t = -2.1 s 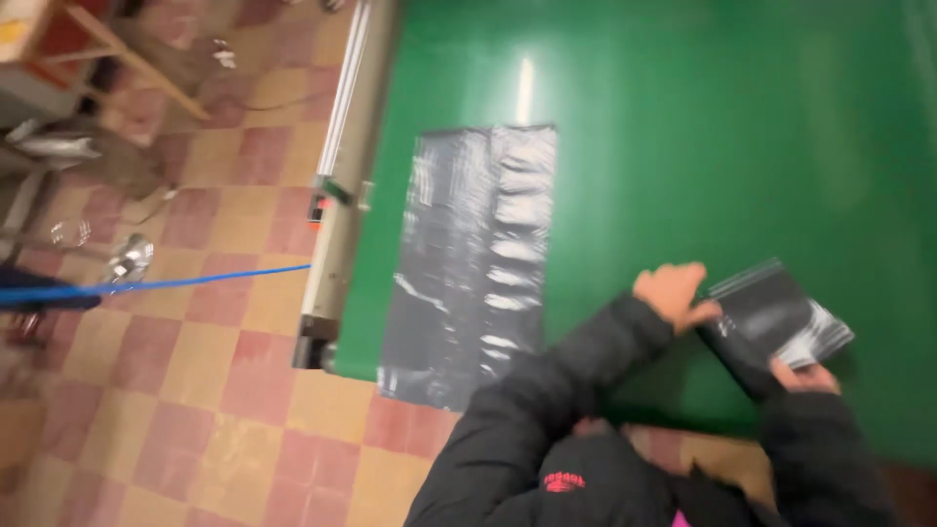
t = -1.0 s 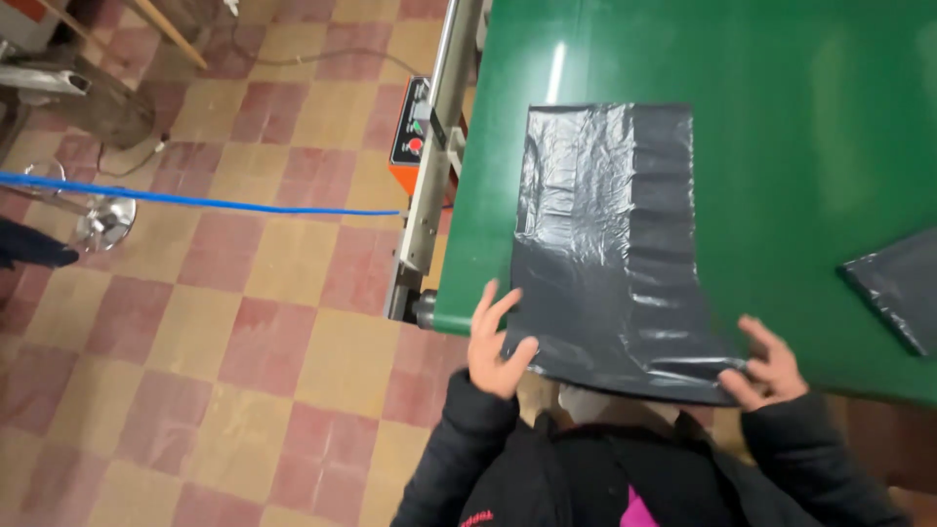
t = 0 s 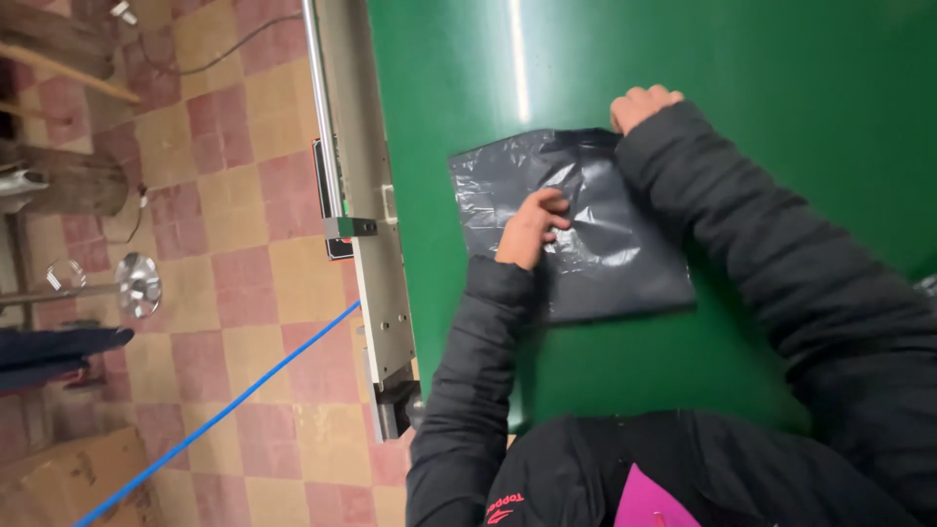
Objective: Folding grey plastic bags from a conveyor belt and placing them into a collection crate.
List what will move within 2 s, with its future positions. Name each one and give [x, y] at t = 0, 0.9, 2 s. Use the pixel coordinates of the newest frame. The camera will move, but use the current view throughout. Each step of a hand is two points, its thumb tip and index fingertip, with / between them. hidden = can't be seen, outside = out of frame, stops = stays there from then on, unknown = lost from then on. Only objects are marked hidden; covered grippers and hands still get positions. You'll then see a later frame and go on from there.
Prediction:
grey plastic bag: [578, 227] [580, 310] outside
left hand: [556, 216]/[552, 197] [520, 363]/[513, 354] [901, 254]/[882, 222]
right hand: [625, 135]/[622, 127] [568, 357]/[546, 326] outside

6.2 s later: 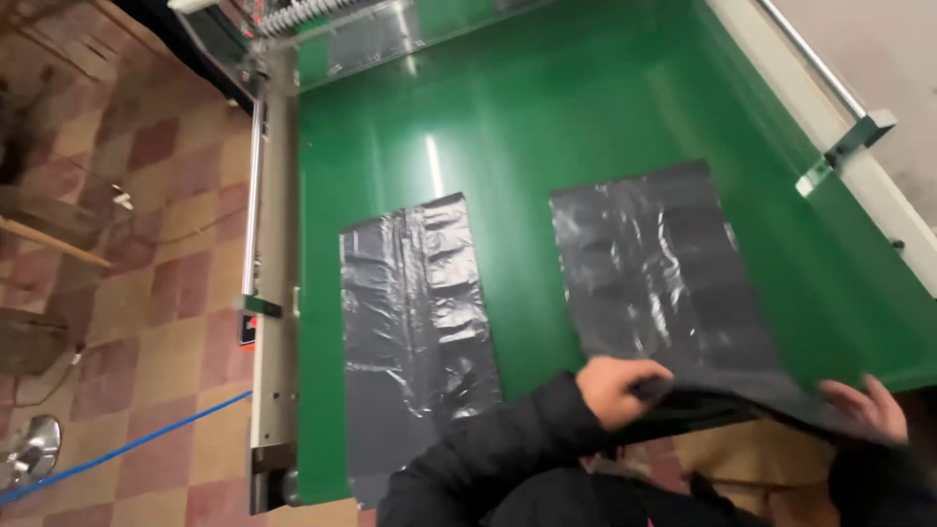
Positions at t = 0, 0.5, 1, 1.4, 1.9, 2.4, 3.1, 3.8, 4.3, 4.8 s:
grey plastic bag: [666, 293] [652, 287] [650, 287] [651, 267] [654, 371] [665, 346] [677, 364] [629, 377] stops
grey plastic bag: [417, 337] [417, 337] [417, 337] [417, 337] [417, 337] [417, 337] [417, 337] [394, 377] [408, 458] [445, 325]
left hand: [655, 390]/[665, 371] [567, 254]/[560, 253] [562, 253]/[557, 257] [612, 254]/[613, 253] [557, 313]/[577, 309] [592, 380]/[571, 350] [635, 338]/[634, 336] outside/[382, 523] outside [352, 307]/[379, 309]
right hand: [879, 398]/[850, 386] [700, 229]/[713, 204] [658, 230]/[653, 205] [659, 216]/[658, 197] [716, 381]/[699, 361] [711, 380]/[703, 369] [686, 409]/[681, 382] [535, 490]/[529, 456] [534, 524]/[509, 502] [491, 272]/[499, 260]

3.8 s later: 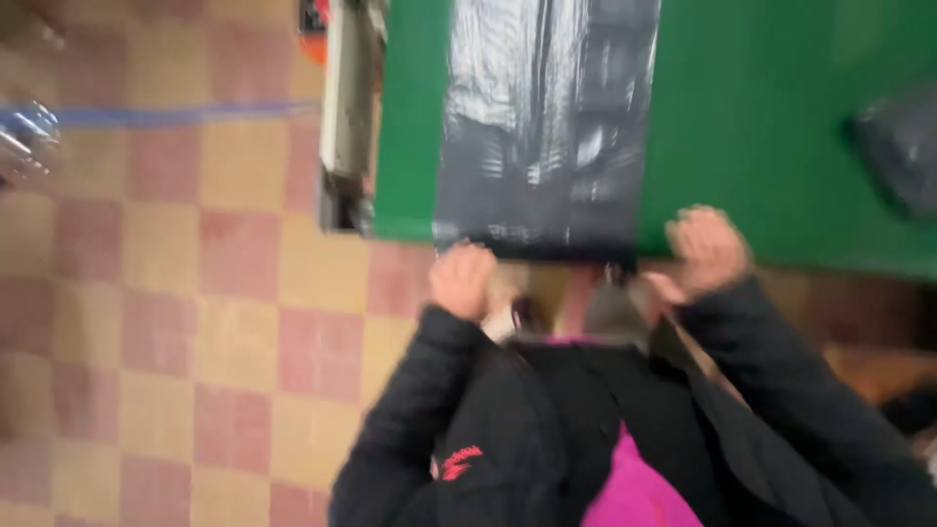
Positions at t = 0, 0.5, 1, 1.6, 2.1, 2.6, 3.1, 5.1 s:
grey plastic bag: [546, 117] [545, 204] [570, 106] [530, 79] [539, 108] [572, 175] [723, 177] hidden
left hand: [503, 284]/[493, 262] [487, 320]/[477, 278] [470, 55]/[497, 69] [461, 49]/[504, 65] [477, 161]/[470, 141] [547, 141]/[527, 141] [706, 145]/[710, 113] [709, 277]/[714, 255]
right hand: [659, 269]/[681, 229] [632, 304]/[611, 281] [642, 57]/[652, 48] [593, 51]/[590, 32] [558, 153]/[549, 123] [581, 196]/[575, 186] [745, 195]/[791, 181] [922, 429]/outside

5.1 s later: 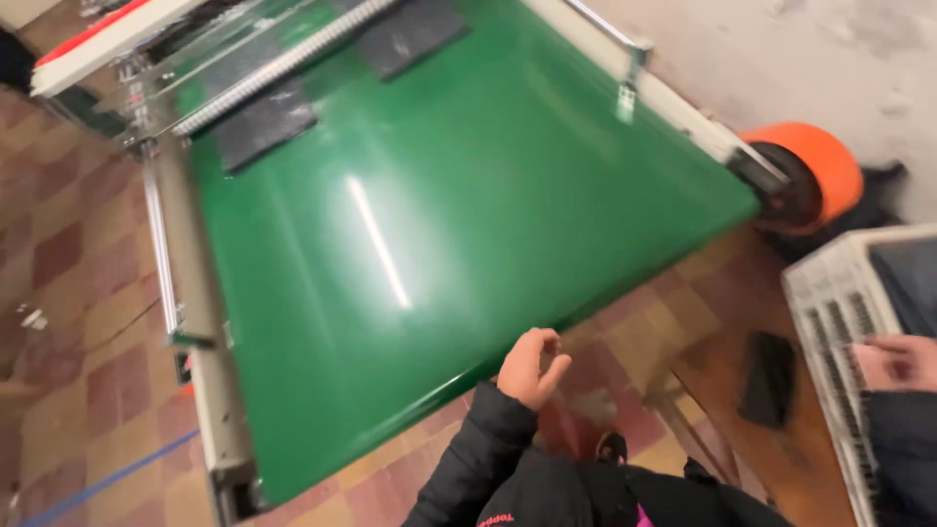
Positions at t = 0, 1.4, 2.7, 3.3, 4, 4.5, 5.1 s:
grey plastic bag: [410, 32] [556, 169] [540, 212] [568, 221] [575, 256] [606, 254] [618, 215]
grey plastic bag: [263, 120] [263, 120] [263, 120] [263, 120] [263, 120] [263, 120] [312, 329]
left hand: [565, 357]/[555, 338] [570, 288]/[571, 283] [436, 226]/[485, 213] [543, 242]/[527, 206] [524, 239]/[547, 268] [531, 326]/[497, 296] [349, 446]/[345, 439]
right hand: [834, 363]/[849, 342] [679, 276]/[680, 272] [571, 161]/[565, 152] [527, 223]/[520, 194] [595, 292]/[586, 291] [601, 286]/[613, 266] [487, 378]/[481, 370]

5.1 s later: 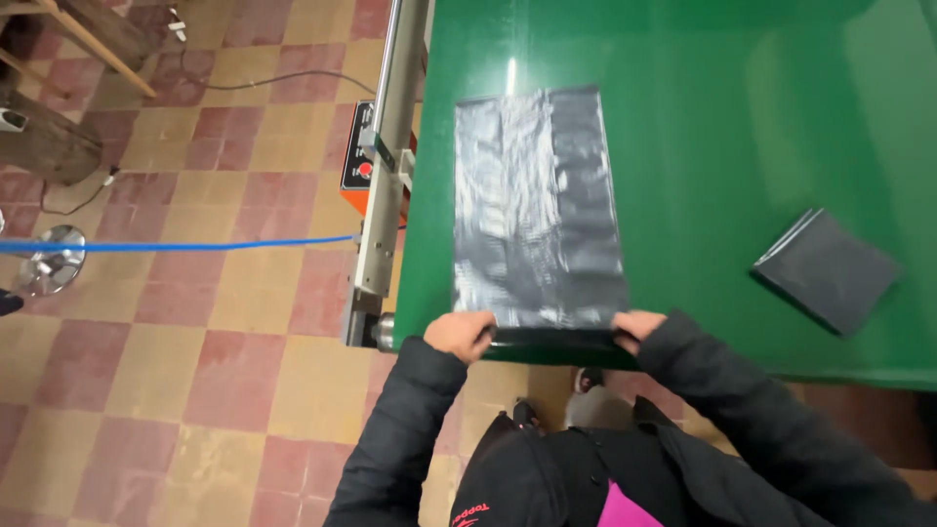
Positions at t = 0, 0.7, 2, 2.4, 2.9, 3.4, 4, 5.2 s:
grey plastic bag: [826, 271] [826, 271] [826, 271] [826, 271] [734, 237] [706, 235] outside hidden
grey plastic bag: [537, 217] [556, 200] [557, 240] [572, 235] [747, 228] [711, 230] outside hidden
left hand: [484, 328]/[484, 319] [492, 115]/[484, 117] [531, 203]/[530, 233] [577, 200]/[561, 188] [771, 197]/[757, 173] [743, 212]/[734, 192] outside [778, 345]/[792, 318]
right hand: [619, 342]/[616, 331] [596, 109]/[600, 92] [542, 269]/[532, 263] [591, 271]/[593, 258] [835, 233]/[890, 225] [811, 234]/[867, 212] outside unknown

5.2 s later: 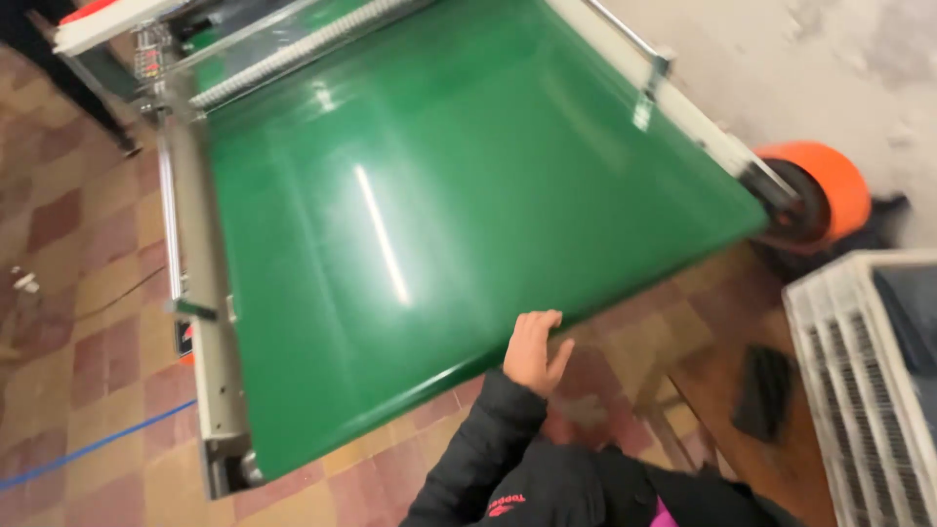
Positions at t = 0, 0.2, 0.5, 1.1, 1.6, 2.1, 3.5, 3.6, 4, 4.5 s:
grey plastic bag: hidden hidden [114, 154] [114, 154] [114, 154] [398, 37] [478, 153] [479, 157] [509, 188] [509, 178]
left hand: [567, 344]/[557, 318] [508, 367]/[494, 345] [445, 399]/[430, 374] [412, 430]/[396, 397] [524, 340]/[521, 306] [546, 274]/[548, 266] [475, 242]/[488, 242] [488, 245]/[469, 238] [542, 298]/[531, 287] [546, 243]/[536, 249]

